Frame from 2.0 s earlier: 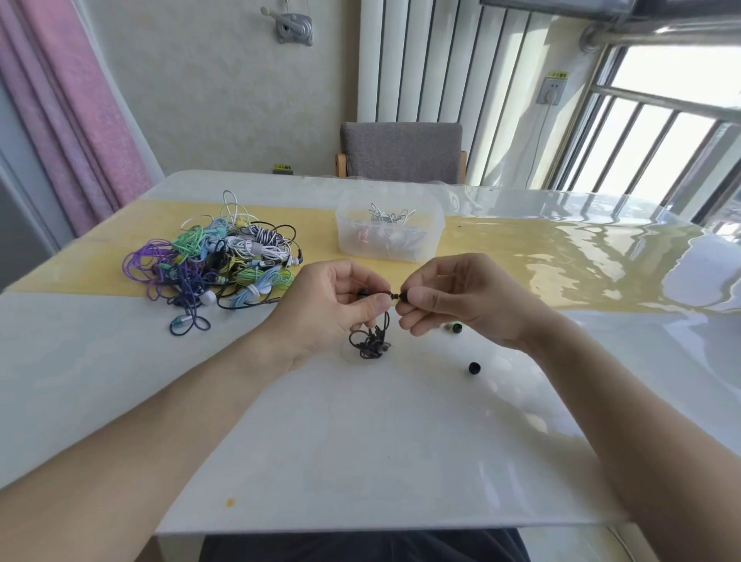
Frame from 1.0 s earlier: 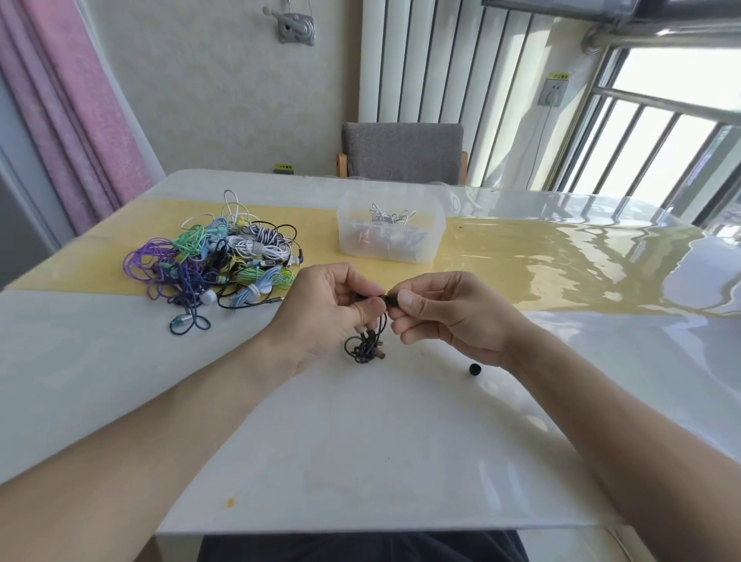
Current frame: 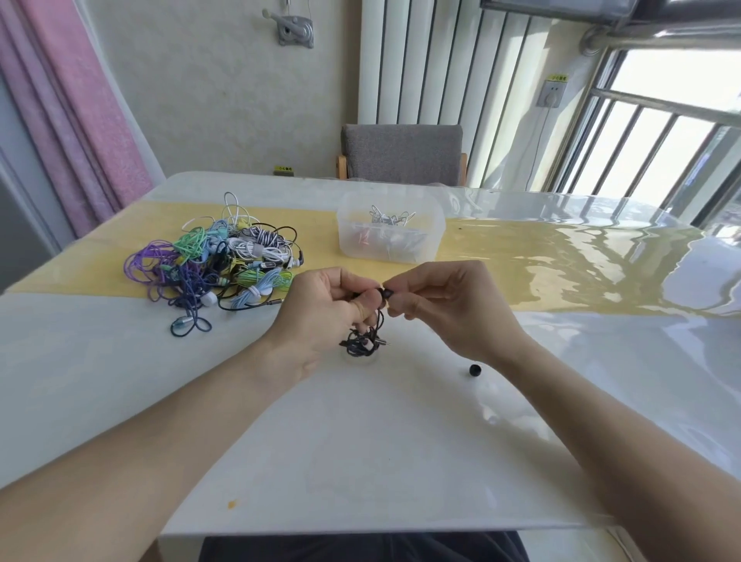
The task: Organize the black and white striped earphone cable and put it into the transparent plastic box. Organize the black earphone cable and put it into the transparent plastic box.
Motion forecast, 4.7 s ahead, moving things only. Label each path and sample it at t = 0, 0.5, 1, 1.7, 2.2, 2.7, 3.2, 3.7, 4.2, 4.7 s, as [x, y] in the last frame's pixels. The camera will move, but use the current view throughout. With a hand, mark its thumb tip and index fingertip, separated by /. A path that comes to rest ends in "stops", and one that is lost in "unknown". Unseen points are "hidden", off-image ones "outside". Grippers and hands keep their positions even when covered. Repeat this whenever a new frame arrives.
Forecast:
black earphones: [365, 338] [367, 346] [386, 340] [380, 323] [396, 306] [392, 300] [428, 196] [399, 217] [406, 221] [406, 221]
black and white striped earphones: [267, 241] [267, 241] [267, 241] [267, 241] [267, 241] [267, 241] [270, 239] [273, 238] [306, 179] [371, 257]
left hand: [374, 301]/[375, 295] [385, 308]/[384, 300] [391, 307]/[388, 284] [379, 287]/[385, 274] [364, 300]/[380, 273] [373, 279]/[382, 278] [320, 239]/[321, 227] [269, 237]/[271, 220] [297, 176]/[303, 177] [378, 266]/[378, 263]
right hand: [392, 299]/[388, 294] [402, 306]/[393, 299] [400, 303]/[398, 293] [374, 343]/[377, 279] [398, 291]/[399, 294] [373, 297]/[385, 300] [427, 187]/[434, 196] [400, 195]/[427, 212] [403, 167]/[405, 180] [369, 286]/[377, 275]

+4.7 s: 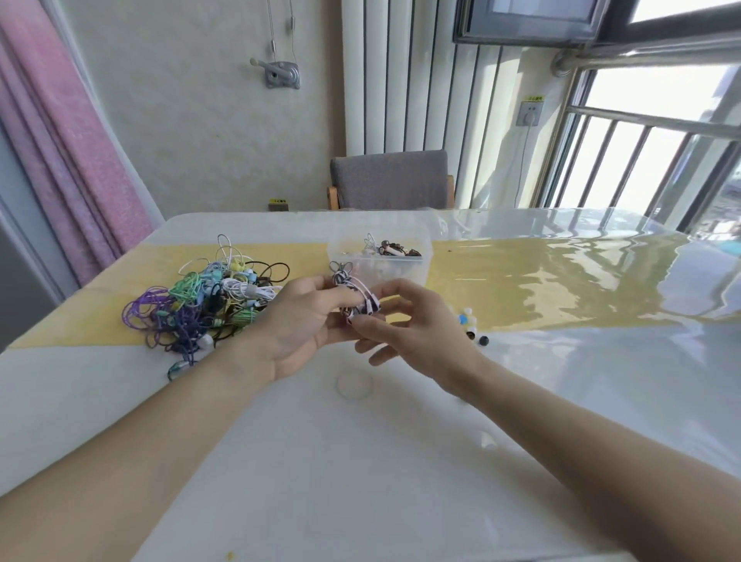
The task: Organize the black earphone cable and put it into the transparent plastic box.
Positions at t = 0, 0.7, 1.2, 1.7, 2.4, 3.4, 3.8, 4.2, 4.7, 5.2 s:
black and white striped earphones: [355, 294] [348, 364] [349, 373] [351, 368] [340, 364] [342, 357] [342, 362] [339, 364] [341, 365] [337, 371]
white ear tip: hidden hidden hidden hidden hidden [377, 305] [374, 310] [379, 309] [376, 313] [371, 320]
left hand: [365, 300]/[366, 296] [371, 324]/[378, 311] [381, 326]/[388, 311] [387, 316]/[392, 313] [363, 328]/[370, 305] [360, 318]/[369, 293] [360, 322]/[376, 298] [361, 309]/[375, 303] [367, 314]/[377, 307] [365, 319]/[373, 312]
right hand: [358, 320]/[366, 307] [388, 323]/[390, 313] [387, 318]/[389, 320] [425, 314]/[421, 315] [429, 309]/[425, 314] [388, 317]/[380, 299] [375, 316]/[378, 317] [382, 317]/[383, 309] [377, 321]/[379, 316] [378, 322]/[375, 319]

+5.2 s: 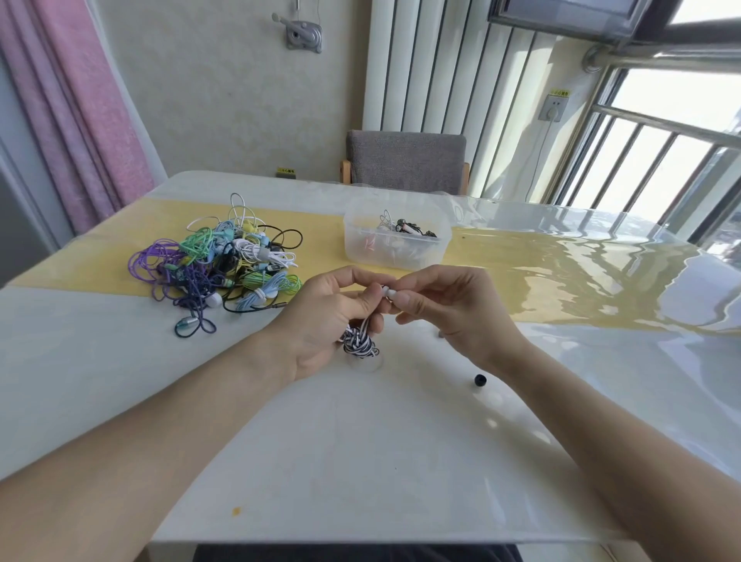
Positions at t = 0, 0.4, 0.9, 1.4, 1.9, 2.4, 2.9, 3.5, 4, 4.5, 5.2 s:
black and white striped earphones: [359, 341] [357, 347] [360, 345] [362, 340] [359, 339] [361, 344] [355, 351] [358, 357] [359, 361] [363, 354] [364, 357]
white ear tip: [391, 294] [387, 299] [389, 294] [391, 284] [398, 282] [392, 291] [389, 300] [395, 308] [394, 311] [385, 294] [389, 293]
left hand: [385, 293]/[394, 286] [384, 299]/[392, 294] [379, 293]/[392, 285] [378, 285]/[389, 276] [378, 280]/[387, 273] [382, 291]/[393, 283] [382, 298]/[393, 295] [387, 309]/[399, 305] [389, 313]/[400, 307] [381, 295]/[392, 288] [384, 295]/[396, 285]
right hand: [399, 297]/[395, 294] [394, 303]/[391, 296] [398, 296]/[391, 293] [401, 292]/[394, 287] [405, 289]/[399, 284] [400, 300]/[392, 295] [394, 306]/[403, 300] [403, 320]/[408, 312] [399, 319]/[414, 308] [395, 295]/[391, 292] [392, 302]/[395, 293]

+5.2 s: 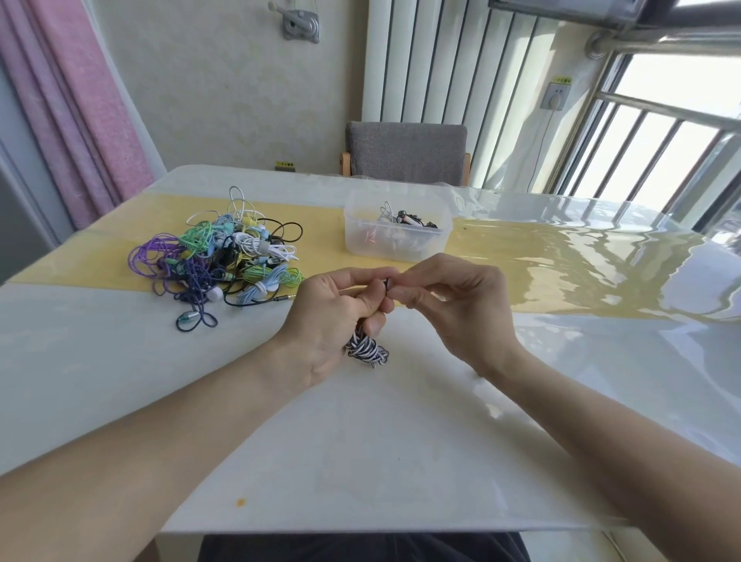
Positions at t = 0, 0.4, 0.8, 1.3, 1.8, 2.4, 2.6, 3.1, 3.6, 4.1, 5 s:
black and white striped earphones: [366, 349] [367, 351] [367, 350] [365, 354] [362, 360] [351, 369] [352, 369] [360, 361] [367, 356] [369, 352] [370, 345]
white ear tip: [390, 284] [393, 280] [394, 281] [395, 288] [394, 289] [401, 304] [404, 308] [402, 300] [394, 293] [397, 288] [397, 287]
left hand: [385, 286]/[398, 276] [386, 280]/[403, 278] [384, 279]/[401, 277] [390, 284]/[400, 279] [388, 289]/[406, 273] [402, 309]/[416, 294] [404, 310]/[416, 294] [396, 293]/[396, 292] [394, 299]/[397, 295] [391, 287]/[398, 300] [392, 289]/[398, 280]
right hand: [394, 293]/[396, 284] [402, 281]/[400, 272] [402, 283]/[400, 278] [399, 294]/[401, 290] [402, 294]/[398, 283] [415, 308]/[402, 292] [418, 311]/[404, 294] [410, 301]/[404, 297] [403, 301]/[401, 304] [401, 290]/[404, 300] [406, 288]/[400, 288]

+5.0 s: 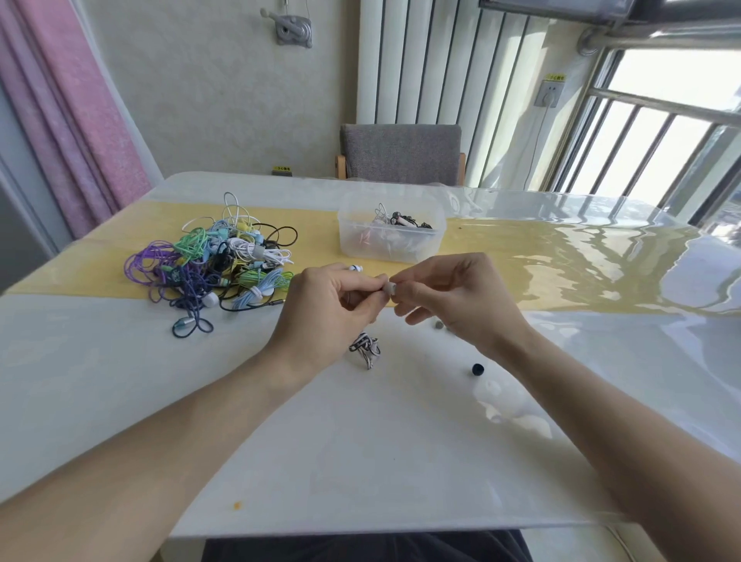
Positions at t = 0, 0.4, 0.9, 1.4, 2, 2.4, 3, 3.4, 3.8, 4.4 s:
white ear tip: [390, 289] [388, 284] [390, 283] [387, 282] [387, 284] [388, 285] [388, 286] [383, 274] [388, 281] [385, 279]
left hand: [385, 290]/[391, 281] [382, 287]/[388, 274] [379, 287]/[390, 276] [377, 285]/[388, 274] [375, 286]/[386, 272] [379, 282]/[386, 271] [384, 284]/[389, 280] [377, 277]/[380, 270] [388, 285]/[382, 272] [385, 282]/[381, 271]

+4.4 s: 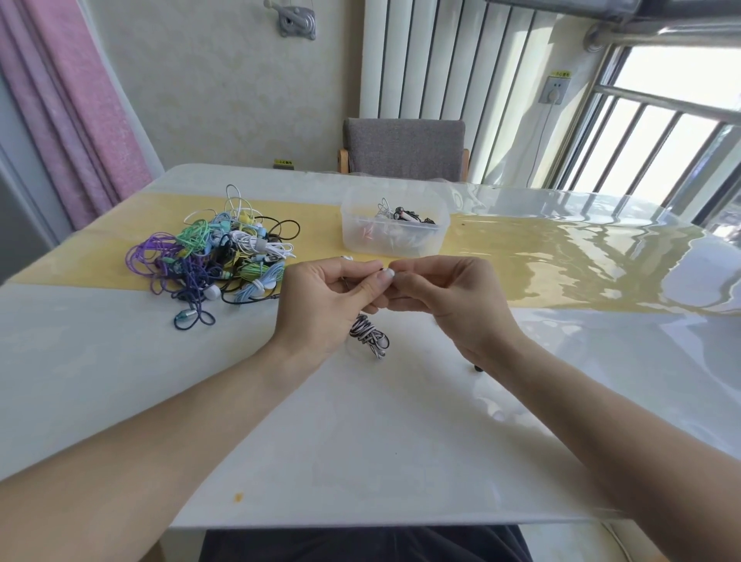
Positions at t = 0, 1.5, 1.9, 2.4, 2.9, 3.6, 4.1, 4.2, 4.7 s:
left hand: [388, 276]/[384, 265] [383, 266]/[391, 278] [384, 264]/[389, 270] [382, 264]/[387, 274] [383, 273]/[390, 281] [376, 279]/[385, 281] [378, 287]/[379, 267] [377, 281]/[376, 258] [373, 268]/[367, 233]
right hand: [399, 279]/[391, 274] [392, 271]/[393, 278] [394, 271]/[392, 276] [391, 276]/[388, 278] [395, 279]/[389, 285] [390, 286]/[386, 286] [386, 296]/[379, 278] [382, 294]/[383, 267] [390, 287]/[393, 279]

